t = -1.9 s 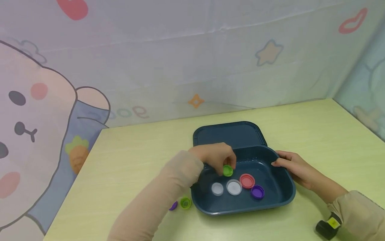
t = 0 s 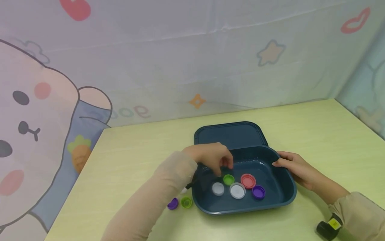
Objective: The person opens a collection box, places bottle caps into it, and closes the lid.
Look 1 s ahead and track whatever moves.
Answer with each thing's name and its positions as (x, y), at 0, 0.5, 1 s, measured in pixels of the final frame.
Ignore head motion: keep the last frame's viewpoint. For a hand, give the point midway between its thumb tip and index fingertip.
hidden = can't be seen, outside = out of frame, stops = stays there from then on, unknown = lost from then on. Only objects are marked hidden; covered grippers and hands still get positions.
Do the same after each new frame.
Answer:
left hand: (222, 169) (214, 165) (200, 162)

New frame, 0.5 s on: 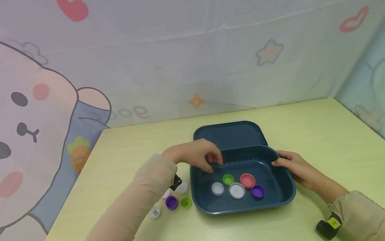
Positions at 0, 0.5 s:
left hand: (213, 165) (199, 162)

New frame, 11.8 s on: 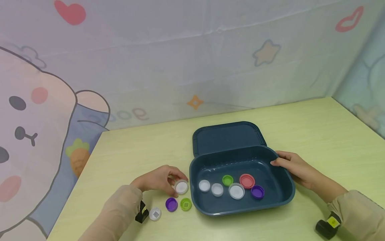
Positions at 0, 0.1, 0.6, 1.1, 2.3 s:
large white bottle cap: (181, 187) (181, 187) (179, 180) (181, 172) (197, 159)
left hand: (182, 185) (182, 185) (181, 179) (182, 170) (196, 159)

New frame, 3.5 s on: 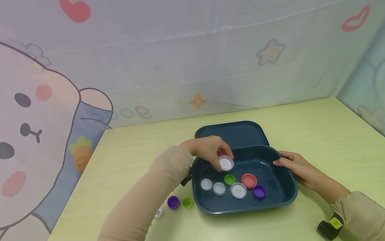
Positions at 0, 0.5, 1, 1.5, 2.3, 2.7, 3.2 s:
large white bottle cap: (226, 163) (238, 167) (238, 172) (238, 171) (240, 174) stops
left hand: (224, 162) (235, 165) (235, 169) (234, 169) (237, 170) (234, 167) (228, 168)

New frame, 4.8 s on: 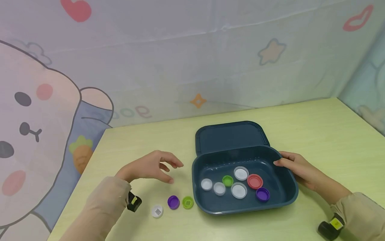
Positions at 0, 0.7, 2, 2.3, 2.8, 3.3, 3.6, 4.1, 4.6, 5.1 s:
purple bottle cap: (173, 202) (173, 202) (173, 203) (173, 202) (172, 199) (171, 196) (170, 192) (172, 188) (174, 182) (178, 176)
left hand: (178, 171) (173, 186) (176, 198) (176, 199) (174, 197) (172, 194) (172, 190) (173, 186) (176, 181) (181, 175)

